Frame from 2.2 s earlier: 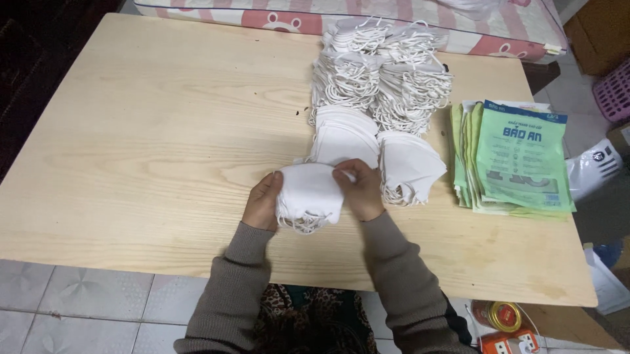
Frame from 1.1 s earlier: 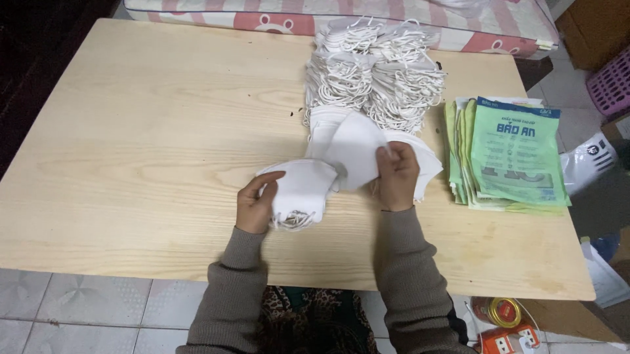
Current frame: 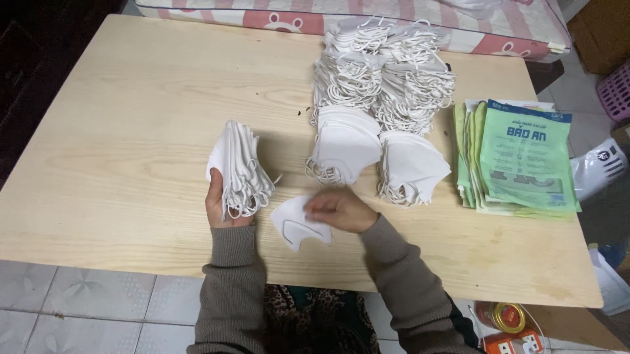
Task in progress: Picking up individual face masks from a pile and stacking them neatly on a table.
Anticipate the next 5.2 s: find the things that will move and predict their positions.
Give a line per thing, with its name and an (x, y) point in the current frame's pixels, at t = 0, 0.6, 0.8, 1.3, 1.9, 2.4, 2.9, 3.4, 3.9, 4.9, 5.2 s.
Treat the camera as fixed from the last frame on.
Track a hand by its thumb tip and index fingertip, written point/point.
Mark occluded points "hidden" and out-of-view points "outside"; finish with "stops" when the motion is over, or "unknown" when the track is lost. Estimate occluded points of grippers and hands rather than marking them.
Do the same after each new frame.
stack of white face masks: (238, 169) (262, 172) (295, 174) (344, 175) (342, 184) (288, 152) (308, 163) (309, 175) (305, 179) (318, 189) (296, 169)
white face mask: (300, 220) (321, 220) (378, 169) (356, 190) hidden hidden hidden hidden hidden hidden hidden
left hand: (215, 167)/(231, 153) (235, 163)/(245, 159) (269, 162)/(273, 163) (325, 153)/(331, 146) (323, 160)/(336, 160) (258, 136)/(265, 129) (282, 144)/(283, 135) (282, 153)/(287, 145) (283, 157)/(289, 150) (301, 163)/(310, 158) (272, 151)/(277, 142)
right hand: (310, 221)/(303, 208) (320, 210)/(323, 200) (395, 171)/(401, 158) (357, 179)/(359, 172) (351, 173)/(353, 169) (336, 174)/(351, 147) (340, 167)/(359, 133) (351, 158)/(362, 149) (371, 153)/(372, 152) (336, 170)/(338, 166) (361, 158)/(378, 140)

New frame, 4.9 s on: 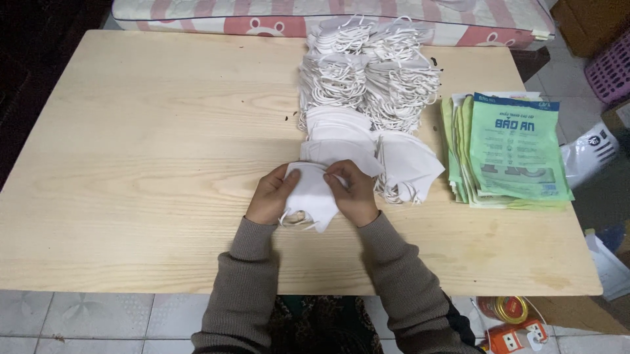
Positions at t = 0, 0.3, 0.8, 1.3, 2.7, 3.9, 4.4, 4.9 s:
stack of white face masks: (310, 195) (287, 177) (295, 177) (314, 189) (283, 173) (313, 189) (312, 190) (281, 170)
white face mask: hidden (343, 167) (371, 140) (317, 188) hidden hidden hidden hidden
white face mask: hidden hidden hidden hidden (338, 167) (319, 189) hidden hidden
left hand: (292, 171)/(300, 164) (260, 161)/(265, 151) (268, 160)/(272, 152) (285, 164)/(295, 155) (256, 158)/(259, 148) (288, 163)/(297, 153) (296, 169)/(300, 155) (252, 156)/(255, 146)
right hand: (326, 175)/(328, 171) (350, 161)/(366, 142) (397, 147)/(400, 146) (336, 168)/(339, 164) (342, 166)/(358, 144) (343, 168)/(346, 163) (339, 168)/(342, 164) (348, 166)/(362, 147)

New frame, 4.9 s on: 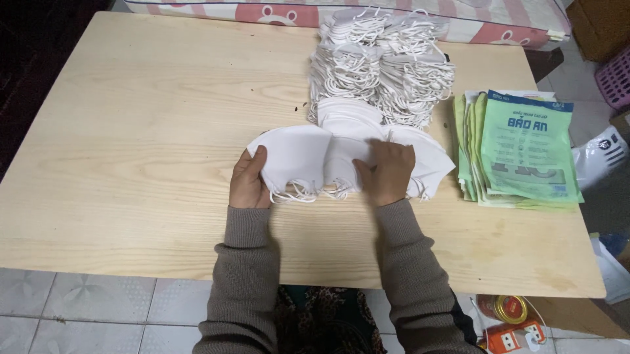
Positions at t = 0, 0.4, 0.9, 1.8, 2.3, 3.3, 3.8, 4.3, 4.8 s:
stack of white face masks: (290, 160) (294, 161) (319, 179) (281, 156) (295, 162) (282, 157) (288, 159) (314, 177) (325, 183)
white face mask: (345, 160) (380, 143) (322, 178) hidden hidden hidden hidden hidden hidden
white face mask: hidden hidden hidden (338, 158) (376, 139) hidden hidden hidden hidden
white face mask: hidden hidden hidden hidden hidden (338, 149) (358, 148) (395, 139) (330, 179)
left hand: (263, 144)/(265, 135) (270, 145)/(271, 135) (298, 154)/(304, 142) (259, 148)/(256, 133) (282, 157)/(281, 145) (256, 145)/(259, 139) (265, 145)/(267, 140) (299, 161)/(304, 158) (299, 161)/(312, 165)
right hand: (357, 159)/(372, 140) (409, 142)/(416, 143) (346, 159)/(351, 158) (351, 160)/(365, 140) (405, 139)/(415, 140) (346, 161)/(360, 138) (384, 144)/(392, 140) (419, 140)/(425, 138) (353, 162)/(357, 154)

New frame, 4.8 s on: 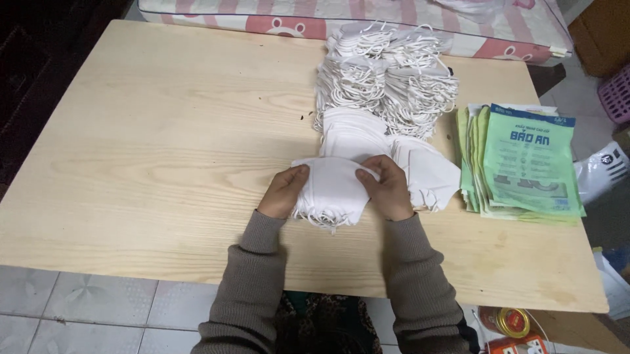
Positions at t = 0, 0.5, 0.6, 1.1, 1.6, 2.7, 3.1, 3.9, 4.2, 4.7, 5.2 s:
white face mask: (335, 187) (347, 176) (354, 173) hidden hidden hidden hidden hidden hidden hidden hidden
white face mask: hidden hidden hidden hidden (358, 153) (373, 168) (336, 192) hidden hidden hidden hidden
left hand: (305, 168)/(318, 172) (310, 169)/(321, 173) (309, 169)/(320, 172) (319, 173)/(323, 172) (314, 172)/(317, 167) (316, 172)/(320, 169) (308, 166)/(320, 168) (304, 162)/(317, 167) (306, 161)/(318, 167) (310, 164)/(323, 171) (320, 170)/(330, 174)
right hand: (357, 171)/(362, 163) (370, 162)/(375, 160) (378, 162)/(382, 159) (357, 167)/(361, 162) (380, 166)/(383, 162) (403, 161)/(410, 154) (360, 177)/(359, 166) (363, 171)/(361, 164) (353, 174)/(353, 166) (342, 182)/(346, 176) (345, 185)/(351, 166)

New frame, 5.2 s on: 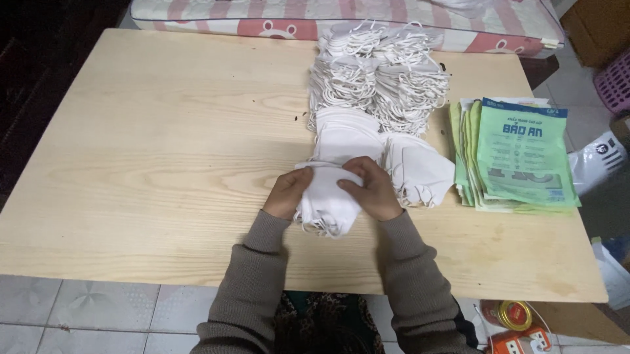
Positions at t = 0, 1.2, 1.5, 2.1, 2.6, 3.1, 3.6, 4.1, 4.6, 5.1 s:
stack of white face masks: (327, 199) (326, 198) (322, 193) (347, 181) (350, 174) (342, 168) (344, 200) (342, 195) (297, 163) (307, 172)
white face mask: hidden (360, 153) (360, 171) hidden hidden hidden hidden hidden hidden hidden
white face mask: hidden hidden hidden (405, 164) (405, 167) (404, 168) (347, 200) hidden hidden hidden
left hand: (313, 170)/(323, 174) (312, 182)/(320, 180) (314, 174)/(321, 168) (339, 159)/(341, 158) (338, 155)/(343, 152) (313, 153)/(320, 148) (329, 171)/(342, 174) (331, 166)/(344, 165) (263, 141)/(267, 130) (276, 147)/(281, 138)
right hand: (338, 184)/(343, 166) (398, 148)/(399, 148) (396, 153)/(398, 150) (409, 150)/(412, 143) (409, 166)/(427, 149) (419, 156)/(431, 150) (353, 180)/(353, 172) (348, 177)/(351, 171) (355, 163)/(359, 153) (347, 178)/(349, 161)

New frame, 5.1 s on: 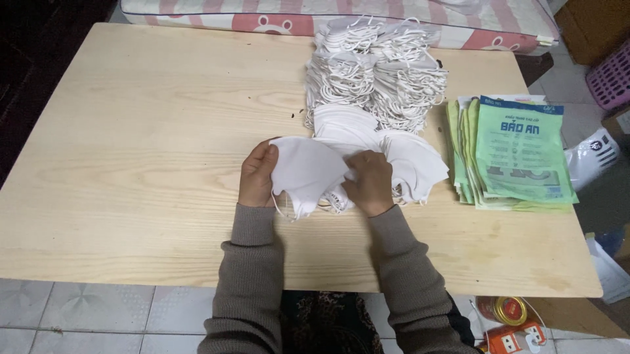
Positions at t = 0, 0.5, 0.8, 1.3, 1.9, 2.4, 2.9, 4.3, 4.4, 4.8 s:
stack of white face masks: (304, 173) (334, 184) (333, 188) (329, 185) (293, 167) (299, 164) (331, 194) (304, 167) (308, 167) (329, 192)
white face mask: hidden hidden hidden hidden (339, 175) (374, 159) (335, 195) hidden hidden hidden
white face mask: hidden hidden hidden hidden hidden hidden hidden (375, 160) (370, 173) (335, 191)
left hand: (273, 147)/(278, 139) (305, 157)/(314, 152) (310, 160)/(321, 153) (309, 161)/(315, 151) (262, 147)/(267, 136) (265, 145)/(270, 135) (312, 163)/(324, 157) (275, 145)/(280, 136) (278, 147)/(283, 138) (308, 158)/(321, 154)
right hand: (345, 178)/(347, 161) (346, 174)/(351, 169) (338, 176)/(341, 173) (345, 167)/(347, 164) (343, 171)/(350, 158) (404, 150)/(406, 146) (343, 175)/(347, 168) (405, 151)/(413, 147) (397, 157)/(404, 151) (349, 179)/(350, 162)

